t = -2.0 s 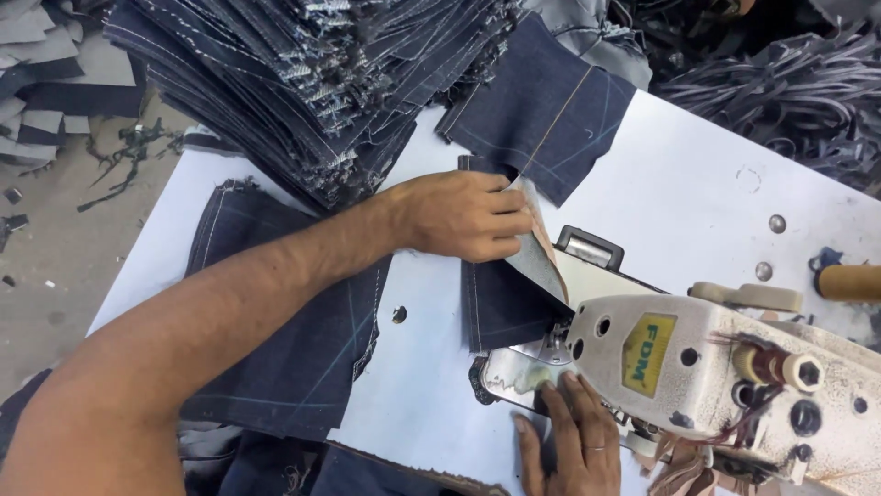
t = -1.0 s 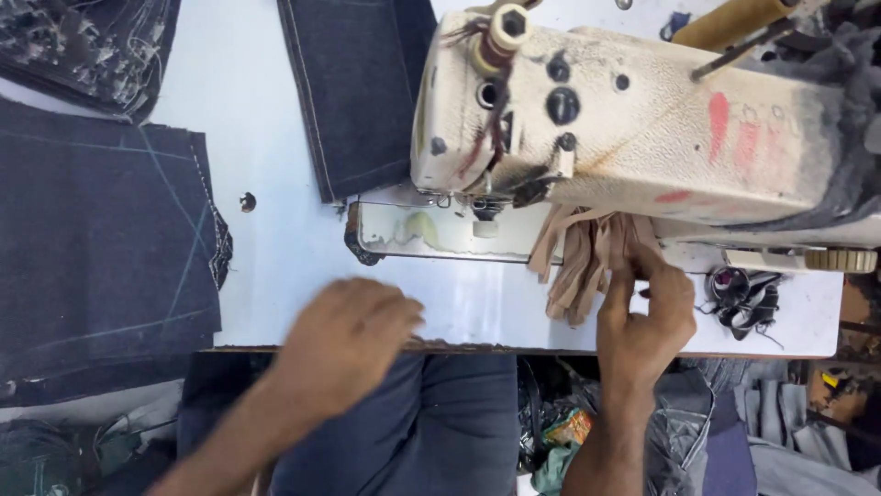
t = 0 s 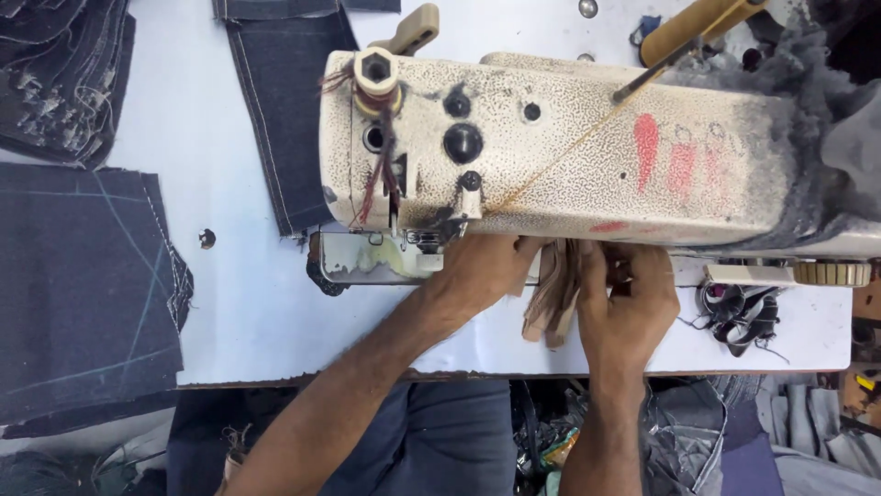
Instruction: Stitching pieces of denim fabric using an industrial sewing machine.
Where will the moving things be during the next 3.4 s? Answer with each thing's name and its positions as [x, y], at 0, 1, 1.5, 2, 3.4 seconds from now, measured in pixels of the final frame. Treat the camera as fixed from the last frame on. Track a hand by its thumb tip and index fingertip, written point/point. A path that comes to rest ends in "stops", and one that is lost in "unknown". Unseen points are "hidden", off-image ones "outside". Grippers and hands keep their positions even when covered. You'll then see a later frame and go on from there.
left hand: [549, 233]/[541, 208] [411, 366]/[418, 348] [372, 387]/[385, 373] [375, 393]/[393, 369] [273, 475]/[284, 453]
right hand: [589, 244]/[606, 239] [521, 345]/[525, 333] [406, 378]/[423, 359] [405, 372]/[418, 356] [320, 480]/[321, 459]

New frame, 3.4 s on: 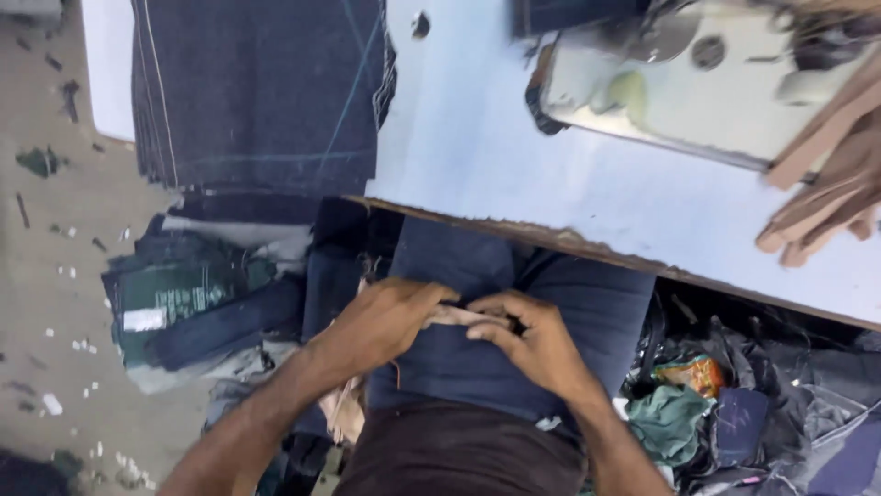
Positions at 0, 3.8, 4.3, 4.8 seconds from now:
tan fabric strip: [465, 316] [495, 299] [499, 296] [477, 314]
left hand: [434, 313]/[446, 296] [457, 284]/[456, 284] [446, 281]/[467, 276] [455, 303]/[476, 300]

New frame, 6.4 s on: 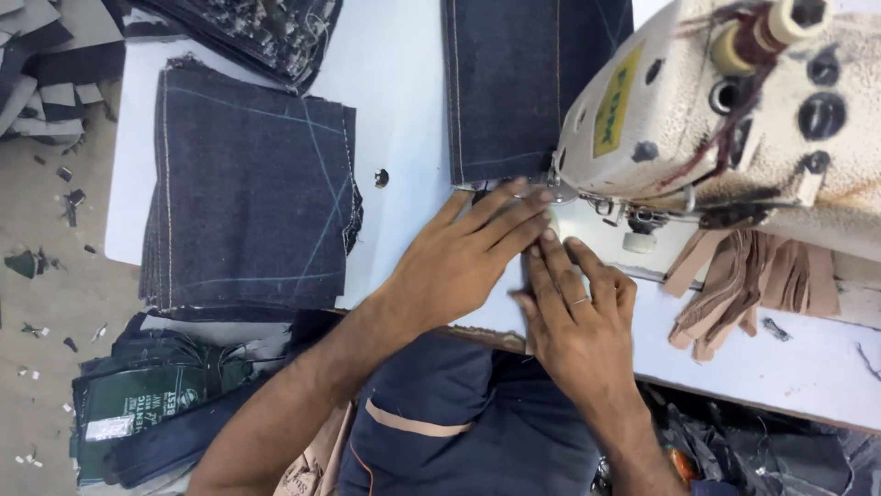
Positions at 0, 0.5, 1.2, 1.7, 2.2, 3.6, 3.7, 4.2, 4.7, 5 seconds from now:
chalk-marked denim pocket piece: [252, 193] [252, 193] [202, 203] [479, 258] [494, 286] [525, 285] [525, 283] [526, 282] [526, 277] [517, 279]
tan fabric strip: [531, 269] [545, 215] [531, 231] [509, 352] hidden hidden hidden hidden hidden hidden
left hand: [506, 247]/[540, 215] [208, 164]/[149, 122] [186, 233]/[158, 219] [447, 244]/[434, 188] [500, 210]/[504, 190] [536, 207]/[555, 197] [536, 207]/[554, 197] [536, 205]/[553, 183] [539, 232]/[553, 204] [534, 248]/[549, 210]
right hand: [519, 293]/[535, 249] [520, 298]/[537, 248] [514, 299]/[530, 246] [532, 317]/[546, 276] [523, 327]/[544, 281] [599, 310]/[593, 310] [599, 308]/[594, 306] [597, 306]/[600, 303] [550, 321]/[560, 287] [613, 317]/[635, 272]

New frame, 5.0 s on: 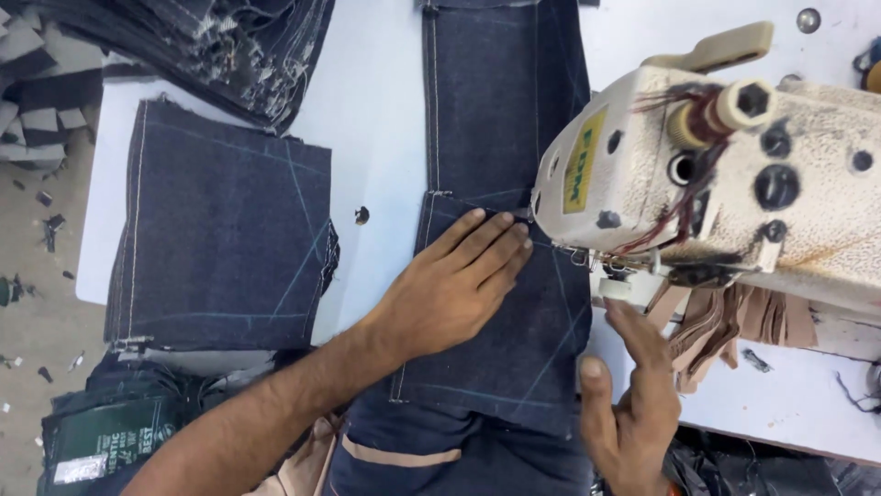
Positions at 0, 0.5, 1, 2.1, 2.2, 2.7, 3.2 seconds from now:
chalk-marked denim pocket piece: [496, 314] [496, 297] [498, 289] [499, 270] [501, 267] [492, 253] [496, 255]
left hand: [509, 285]/[522, 249] [509, 285]/[518, 240] [512, 277]/[520, 233] [463, 360]/[482, 343] [465, 358]/[481, 344] [467, 369]/[479, 352] [465, 367]/[477, 349]
right hand: [586, 354]/[605, 309] [521, 299]/[536, 253] [524, 288]/[539, 242] [538, 386]/[541, 351] [538, 387]/[554, 363] [482, 395]/[496, 373] [490, 390]/[498, 373]

